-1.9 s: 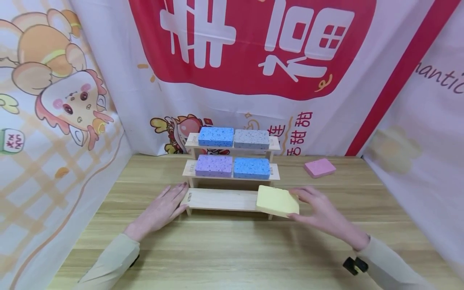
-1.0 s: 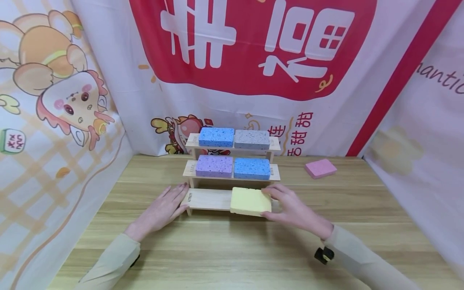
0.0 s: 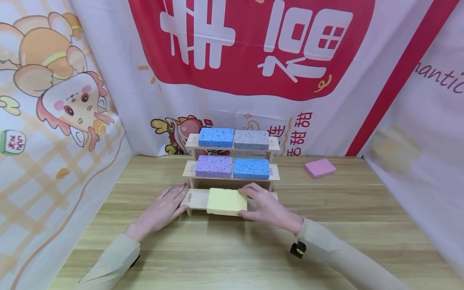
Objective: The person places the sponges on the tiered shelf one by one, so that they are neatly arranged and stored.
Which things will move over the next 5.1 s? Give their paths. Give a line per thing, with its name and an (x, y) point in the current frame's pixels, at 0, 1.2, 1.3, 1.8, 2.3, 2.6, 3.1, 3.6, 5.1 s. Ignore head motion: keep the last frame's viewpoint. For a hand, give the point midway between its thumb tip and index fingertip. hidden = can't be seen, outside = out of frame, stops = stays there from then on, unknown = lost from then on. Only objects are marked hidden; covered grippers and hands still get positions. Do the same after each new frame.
yellow sponge: (227, 201) (214, 197) stops
right hand: (234, 201) (220, 197) stops

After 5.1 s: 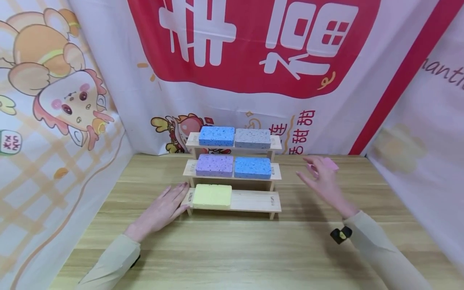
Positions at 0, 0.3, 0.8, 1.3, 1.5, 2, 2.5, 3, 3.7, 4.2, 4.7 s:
pink sponge: (326, 164) (326, 164) (322, 166) (322, 166) (321, 166) (321, 166) (318, 166) (315, 167) (312, 168) (313, 169) (313, 172)
right hand: (296, 166) (308, 162) (320, 161) (323, 165) (320, 168) (319, 168) (321, 172) (320, 170) (316, 175) stops

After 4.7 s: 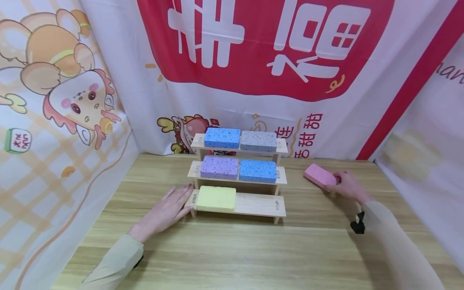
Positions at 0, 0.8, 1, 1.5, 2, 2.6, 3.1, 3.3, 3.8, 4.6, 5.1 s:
pink sponge: (320, 176) (317, 181) (316, 183) (312, 190) (311, 197) (301, 203) (287, 205) (282, 204) (271, 203) (258, 204) (255, 204)
right hand: (324, 181) (322, 187) (321, 189) (319, 194) (317, 201) (307, 207) (294, 208) (289, 206) (277, 205) (264, 206) (262, 205)

